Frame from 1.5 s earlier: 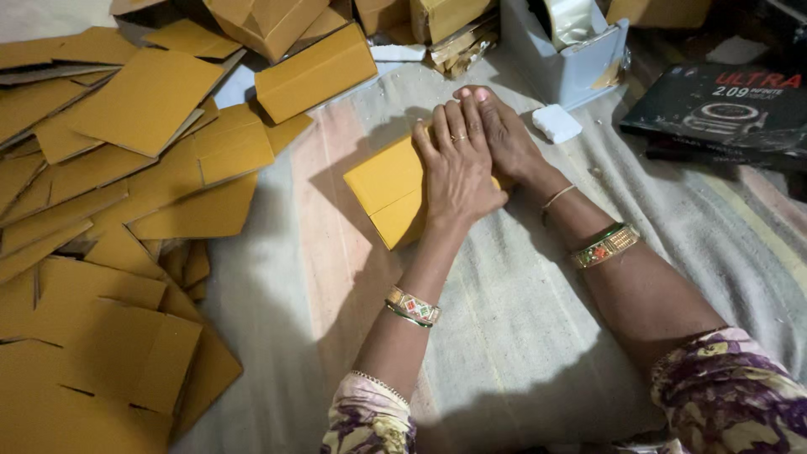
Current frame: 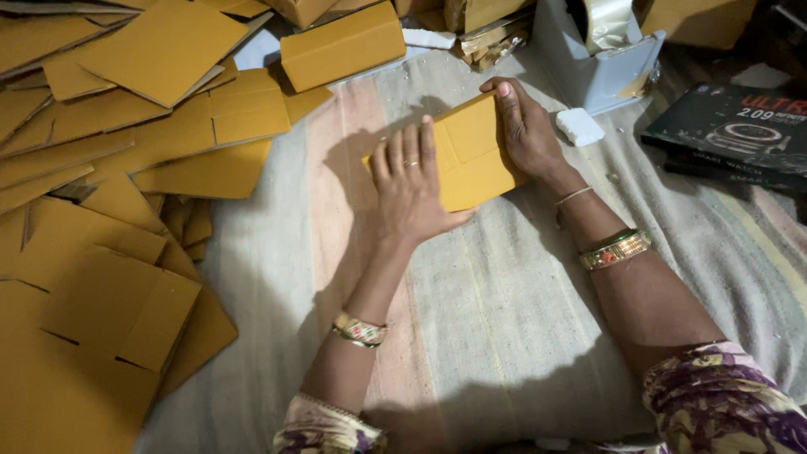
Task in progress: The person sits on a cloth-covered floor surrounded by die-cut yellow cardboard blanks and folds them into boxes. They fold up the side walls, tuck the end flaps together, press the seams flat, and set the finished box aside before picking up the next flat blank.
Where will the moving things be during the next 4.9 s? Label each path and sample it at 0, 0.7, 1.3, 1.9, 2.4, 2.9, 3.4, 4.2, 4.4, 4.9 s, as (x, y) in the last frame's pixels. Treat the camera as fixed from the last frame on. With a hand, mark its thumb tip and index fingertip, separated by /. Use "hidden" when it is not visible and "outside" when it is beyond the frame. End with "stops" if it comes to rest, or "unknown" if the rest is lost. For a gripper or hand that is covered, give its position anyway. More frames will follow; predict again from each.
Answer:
yellow cardboard box blank: (208, 170) (208, 170) (208, 170) (271, 151) (413, 130) (435, 135) (431, 131) (414, 133) (415, 137) (427, 136)
left hand: (477, 204)/(421, 118) (402, 169)/(394, 162) (285, 177)/(267, 171) (334, 171)/(344, 174) (344, 180)/(336, 172) (400, 203)/(372, 165) (349, 176)/(332, 137) (398, 194)/(335, 143) (389, 192)/(322, 146) (406, 208)/(384, 180)
right hand: (504, 87)/(487, 91) (550, 63)/(520, 61) (508, 84)/(501, 84) (494, 102)/(485, 106) (514, 123)/(530, 34) (558, 78)/(512, 51) (565, 69)/(530, 71) (498, 137)/(498, 105) (499, 130)/(515, 122) (552, 126)/(525, 107)

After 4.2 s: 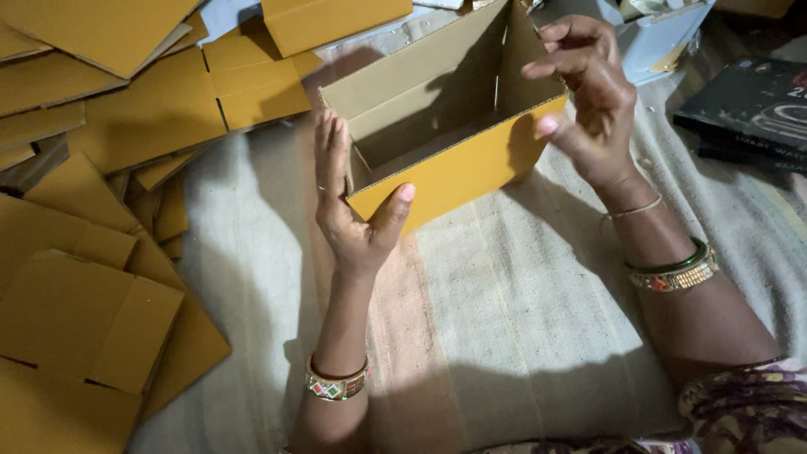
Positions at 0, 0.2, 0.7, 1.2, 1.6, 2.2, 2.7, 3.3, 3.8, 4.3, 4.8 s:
yellow cardboard box blank: (441, 116) (442, 121) (460, 121) (461, 127) (456, 139) (465, 140) (458, 136) (455, 133) (457, 147) (462, 151) (462, 157)
left hand: (411, 184)/(338, 125) (402, 183)/(323, 129) (424, 202)/(397, 170) (392, 195)/(389, 195) (398, 208)/(375, 184) (403, 212)/(388, 224) (416, 217)/(396, 192) (397, 204)/(394, 186) (358, 172)/(365, 179) (372, 183)/(315, 128) (373, 174)/(370, 163)
right hand: (539, 120)/(533, 80) (537, 111)/(552, 101) (615, 109)/(565, 84) (551, 124)/(551, 92) (586, 126)/(556, 80) (556, 74)/(536, 66) (555, 138)/(497, 44) (611, 138)/(545, 125) (549, 127)/(541, 105) (549, 145)/(530, 62) (534, 140)/(511, 103)

